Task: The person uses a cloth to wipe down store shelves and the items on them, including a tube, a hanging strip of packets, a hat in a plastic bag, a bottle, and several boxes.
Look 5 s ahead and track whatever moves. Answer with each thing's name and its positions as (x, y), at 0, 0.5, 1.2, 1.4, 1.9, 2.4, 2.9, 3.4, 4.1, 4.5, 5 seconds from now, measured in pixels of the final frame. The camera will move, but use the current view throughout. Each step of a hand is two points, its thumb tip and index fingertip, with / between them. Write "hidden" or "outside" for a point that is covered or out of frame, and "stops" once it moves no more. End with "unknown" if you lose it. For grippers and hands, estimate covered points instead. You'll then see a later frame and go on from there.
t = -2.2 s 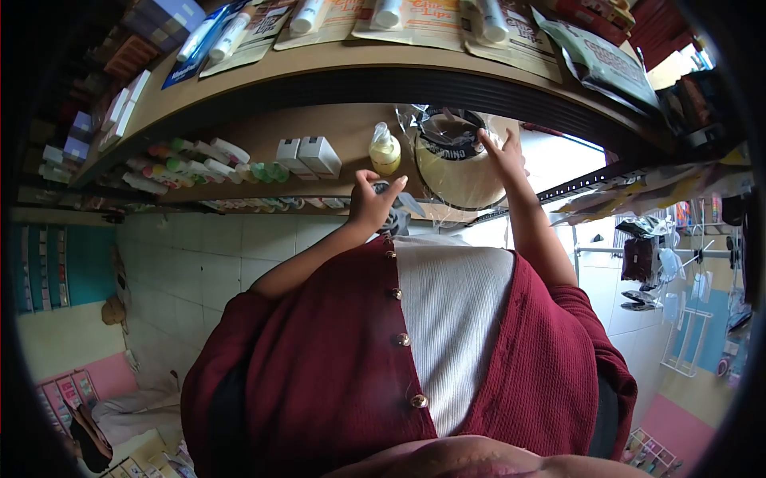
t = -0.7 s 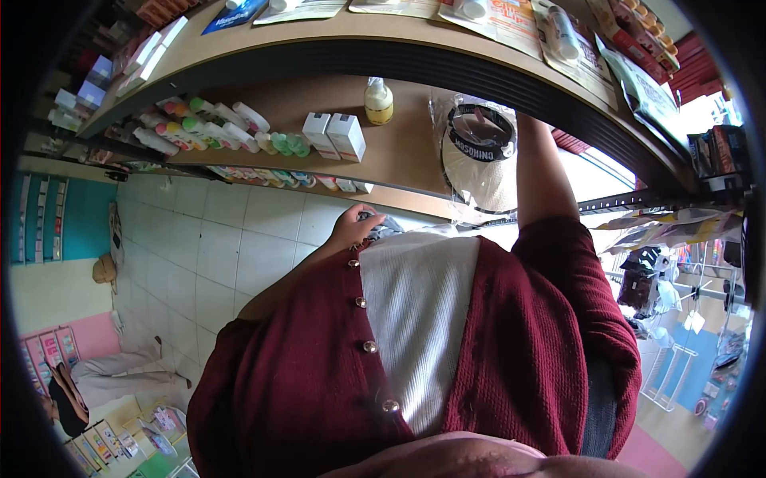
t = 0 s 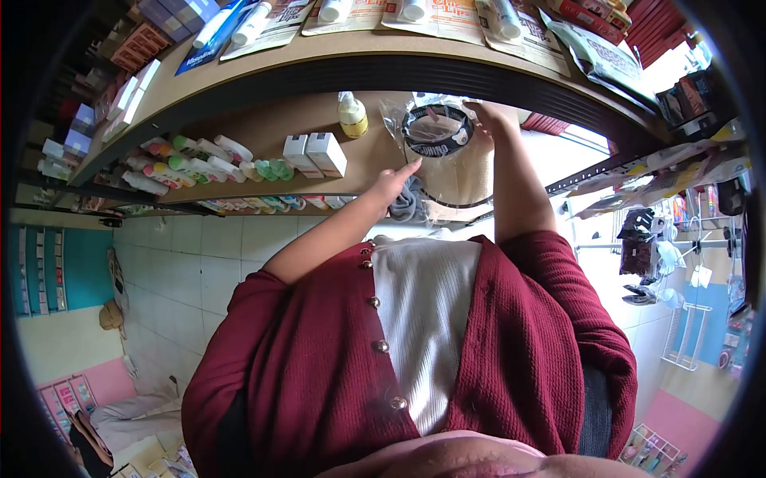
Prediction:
visor hat in clear plastic bag: (448, 149) (455, 175) (522, 257) (518, 256) (496, 242) (493, 226) (491, 228) (489, 228) (479, 226) (482, 226) (486, 226)
gray cloth: (406, 203) (401, 211) (402, 128) (403, 126) (479, 155) (449, 143) (438, 136) (426, 128) (469, 166) (418, 76) (503, 118)
left hand: (415, 163)/(414, 179) (422, 201)/(408, 173) (421, 164)/(414, 141) (429, 167)/(413, 135) (462, 172)/(467, 153) (434, 141)/(441, 126) (468, 136)/(473, 120) (419, 146)/(426, 129) (447, 186)/(461, 170) (424, 97)/(418, 83) (487, 119)/(491, 106)
right hand: (463, 98)/(475, 101) (479, 182)/(501, 156) (525, 276)/(558, 243) (521, 279)/(551, 245) (505, 260)/(520, 222) (503, 246)/(518, 208) (501, 248)/(516, 214) (499, 249)/(513, 199) (490, 243)/(513, 201) (490, 245)/(513, 202) (492, 249)/(513, 203)

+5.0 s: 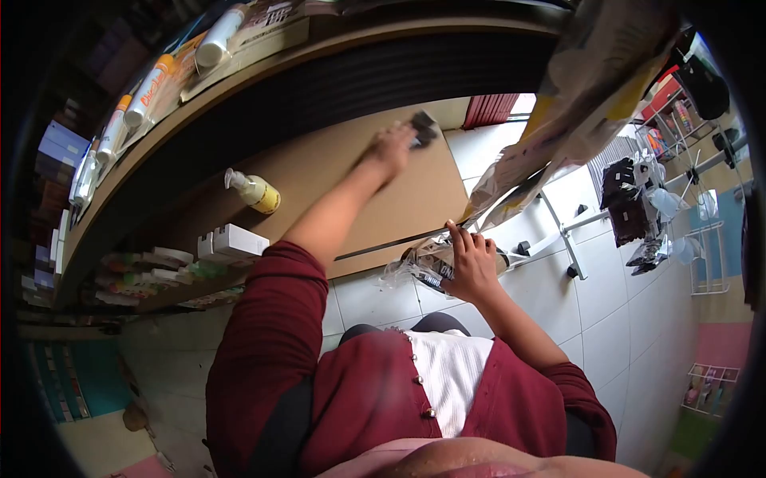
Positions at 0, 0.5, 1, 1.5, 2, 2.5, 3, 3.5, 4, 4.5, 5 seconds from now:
visor hat in clear plastic bag: (432, 262) (431, 262) (431, 267) (429, 267) (430, 263) (431, 266) (431, 263) (433, 264) (429, 277) (457, 314) (464, 330)
gray cloth: (421, 129) (414, 116) (320, 170) (316, 142) (341, 118) (326, 126) (337, 142) (437, 143) (363, 173) (315, 210) (397, 284)
left hand: (404, 139)/(405, 122) (423, 146)/(424, 127) (353, 199)/(343, 177) (346, 159)/(332, 145) (348, 132)/(344, 125) (330, 131)/(315, 117) (336, 122)/(323, 112) (437, 158)/(439, 139) (366, 189)/(362, 168) (320, 223)/(320, 200) (379, 260)/(399, 246)
right hand: (449, 284)/(454, 224) (450, 282)/(454, 225) (449, 279)/(452, 224) (449, 277)/(453, 222) (449, 278)/(453, 223) (451, 280)/(454, 225) (451, 280)/(453, 222) (451, 279)/(453, 222) (452, 285)/(452, 229) (478, 321)/(489, 278) (493, 335)/(498, 291)

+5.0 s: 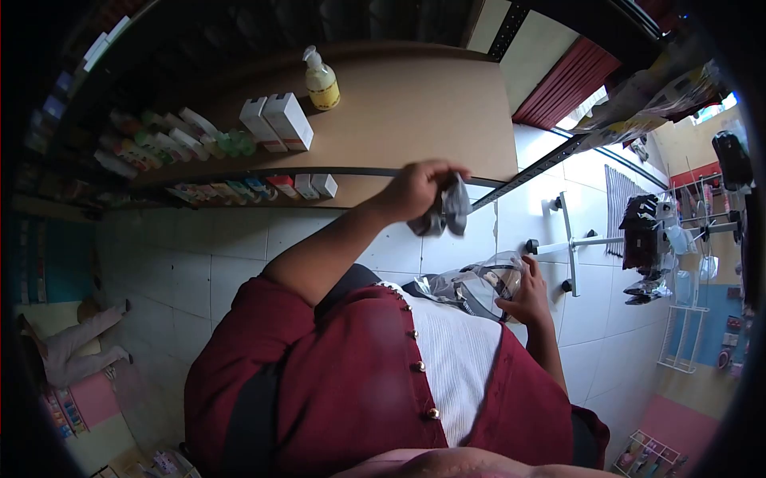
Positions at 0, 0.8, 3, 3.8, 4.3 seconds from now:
visor hat in clear plastic bag: (479, 287) (445, 193) (452, 101) stops
gray cloth: (445, 208) (368, 268) (314, 180) (354, 92) (344, 108)
yellow pump bottle: (321, 84) (321, 84) (374, 192) (446, 215) (478, 233)
left hand: (434, 179)/(461, 171) (359, 259)/(380, 255) (304, 177)/(301, 159) (370, 105)/(363, 84) (382, 117)/(381, 99)
right hand: (502, 303)/(519, 260) (505, 187)/(503, 161) (397, 177)/(359, 172) (455, 218)/(453, 184) (488, 237)/(480, 205)

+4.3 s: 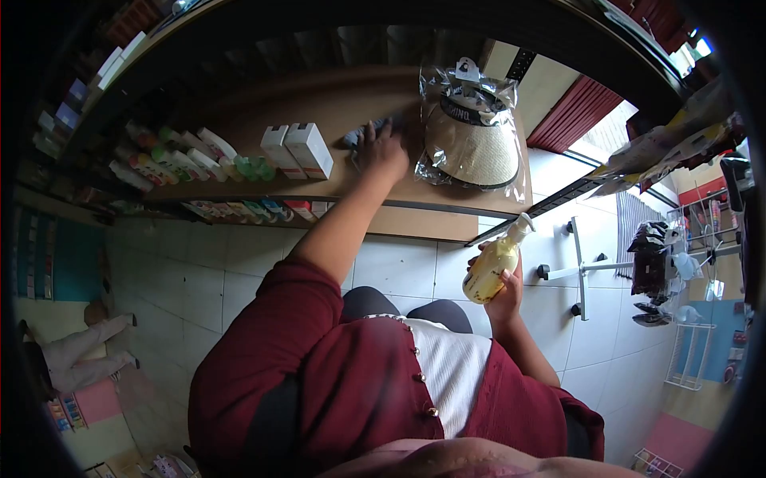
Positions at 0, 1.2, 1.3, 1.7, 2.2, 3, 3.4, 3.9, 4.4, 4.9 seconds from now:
gray cloth: (364, 136) (377, 293) (369, 296) (324, 306) (331, 306) (312, 246) (328, 283) (341, 311) (339, 309) (349, 311)
yellow pump bottle: (493, 268) (386, 148) (372, 145) (373, 144) (323, 165) stops
pair of white skincare boxes: (297, 151) (297, 151) (297, 151) (297, 151) (297, 151) (340, 281) (332, 320) (304, 172) (314, 153) (321, 152)
left hand: (402, 147)/(400, 128) (363, 300)/(381, 290) (353, 303)/(370, 293) (320, 301)/(325, 292) (325, 303)/(329, 296) (303, 259)/(322, 238) (328, 287)/(351, 295) (331, 293)/(343, 300) (332, 293)/(344, 298) (341, 296)/(352, 303)
right hand: (503, 273)/(496, 240) (377, 157)/(395, 124) (361, 150)/(381, 120) (362, 157)/(384, 122) (256, 154)/(262, 112) (320, 259)/(335, 232) (318, 322)/(325, 268) (274, 177)/(287, 127) (285, 155)/(291, 118) (294, 155)/(298, 116)

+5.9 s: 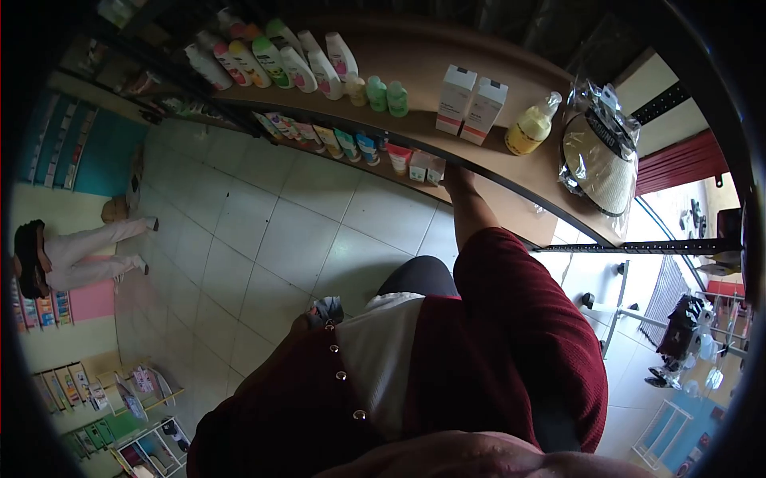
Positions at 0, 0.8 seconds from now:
right hand: (434, 182)/(448, 152) (438, 160)/(444, 148)

